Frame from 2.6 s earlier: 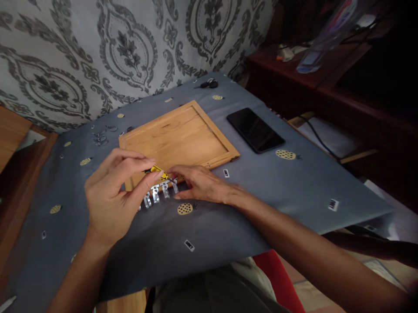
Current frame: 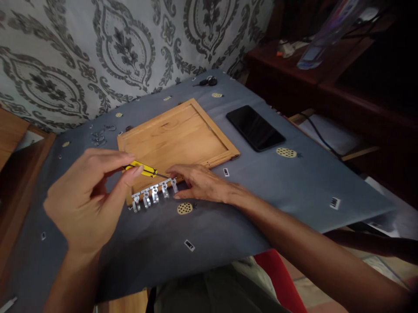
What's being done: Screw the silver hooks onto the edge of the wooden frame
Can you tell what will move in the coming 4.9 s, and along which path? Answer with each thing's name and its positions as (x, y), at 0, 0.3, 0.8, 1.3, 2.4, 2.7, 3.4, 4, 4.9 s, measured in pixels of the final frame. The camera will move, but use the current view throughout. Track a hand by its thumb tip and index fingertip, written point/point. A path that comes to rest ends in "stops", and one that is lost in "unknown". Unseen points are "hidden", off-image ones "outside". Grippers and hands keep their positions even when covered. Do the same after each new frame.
yellow and black screwdriver: (152, 172) (155, 172) (159, 174) (162, 174) (163, 173) (155, 172) (159, 173) stops
left hand: (139, 169)/(138, 159) (145, 169)/(153, 161) (151, 168)/(154, 164) (153, 169)/(157, 165) (156, 172)/(167, 166) (141, 166)/(150, 158) (149, 167)/(160, 162) (150, 168)/(154, 160) (151, 170)/(151, 169)

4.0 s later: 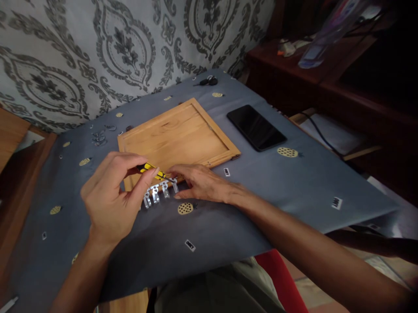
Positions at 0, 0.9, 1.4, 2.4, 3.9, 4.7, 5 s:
left hand: (151, 167)/(154, 160) (151, 169)/(151, 169) (152, 170)/(152, 169) (155, 169)/(164, 167) (154, 166)/(161, 165) (147, 165)/(146, 162) (155, 168)/(151, 164)

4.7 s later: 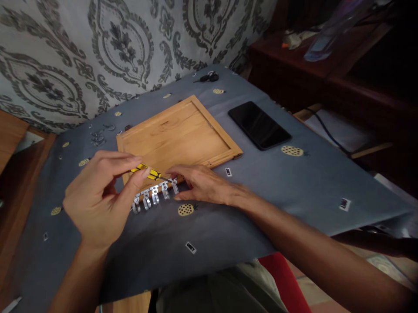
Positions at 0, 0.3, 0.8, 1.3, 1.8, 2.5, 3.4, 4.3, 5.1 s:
left hand: (144, 168)/(142, 165) (153, 170)/(148, 167) (152, 170)/(152, 167) (155, 170)/(161, 167) (154, 169)/(160, 167) (155, 171)/(163, 170) (140, 164)/(143, 155) (142, 167)/(145, 158) (151, 167)/(155, 164)

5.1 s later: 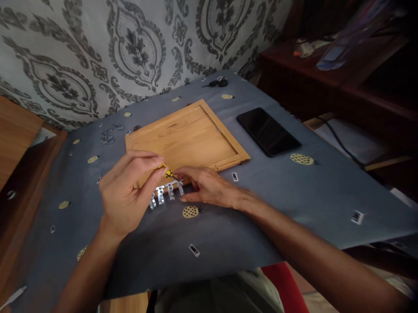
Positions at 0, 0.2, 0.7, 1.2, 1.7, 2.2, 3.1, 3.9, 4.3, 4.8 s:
yellow and black screwdriver: (167, 172) (169, 173) (171, 171) (171, 172) (167, 172) (152, 169) (154, 169) (161, 157) stops
left hand: (161, 167)/(167, 164) (164, 168)/(170, 168) (165, 165)/(172, 164) (166, 168)/(173, 167) (162, 166)/(169, 166) (144, 163)/(144, 157) (146, 166)/(149, 158) (148, 155)/(145, 153) (146, 159)/(146, 158) (102, 162)/(104, 155)
right hand: (182, 200)/(171, 176) (182, 199)/(171, 176) (182, 199)/(172, 178) (182, 198)/(173, 179) (183, 198)/(172, 179) (184, 199)/(172, 178) (183, 199)/(172, 178) (188, 171)/(188, 158) (188, 169)/(189, 158) (191, 161)/(196, 154)

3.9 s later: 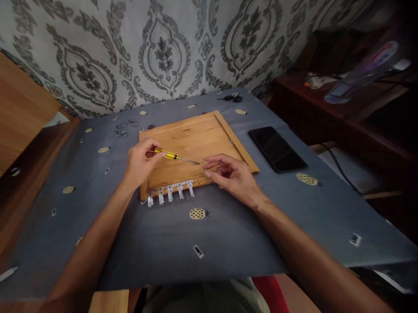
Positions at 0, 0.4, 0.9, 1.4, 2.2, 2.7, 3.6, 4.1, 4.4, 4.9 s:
silver metal hook: hidden hidden hidden hidden hidden hidden (119, 135) (179, 191) (194, 235) (220, 203)
left hand: (165, 153)/(162, 150) (160, 156)/(160, 156) (115, 153)/(118, 146) (113, 155)/(108, 150) (125, 138)/(121, 133) unknown
right hand: (204, 173)/(203, 161) (203, 171)/(203, 162) (207, 165)/(210, 159) (202, 165)/(208, 160) (202, 165)/(204, 163) (204, 164)/(206, 164) (206, 168)/(205, 165) (196, 206)/(189, 192) (207, 255)/(198, 245) (224, 216)/(228, 222)

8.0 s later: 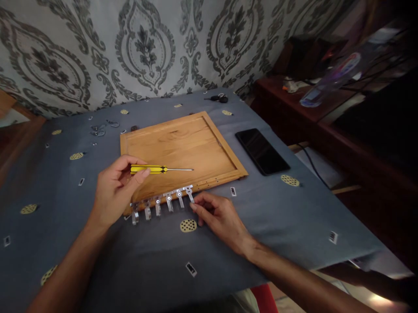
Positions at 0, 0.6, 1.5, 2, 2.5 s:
yellow and black screwdriver: (163, 170) (164, 172) (173, 176) (184, 177) (190, 176)
left hand: (149, 170)/(145, 168) (145, 169)/(144, 167) (151, 180)/(153, 171) (159, 180)/(163, 173) (161, 182)/(166, 177)

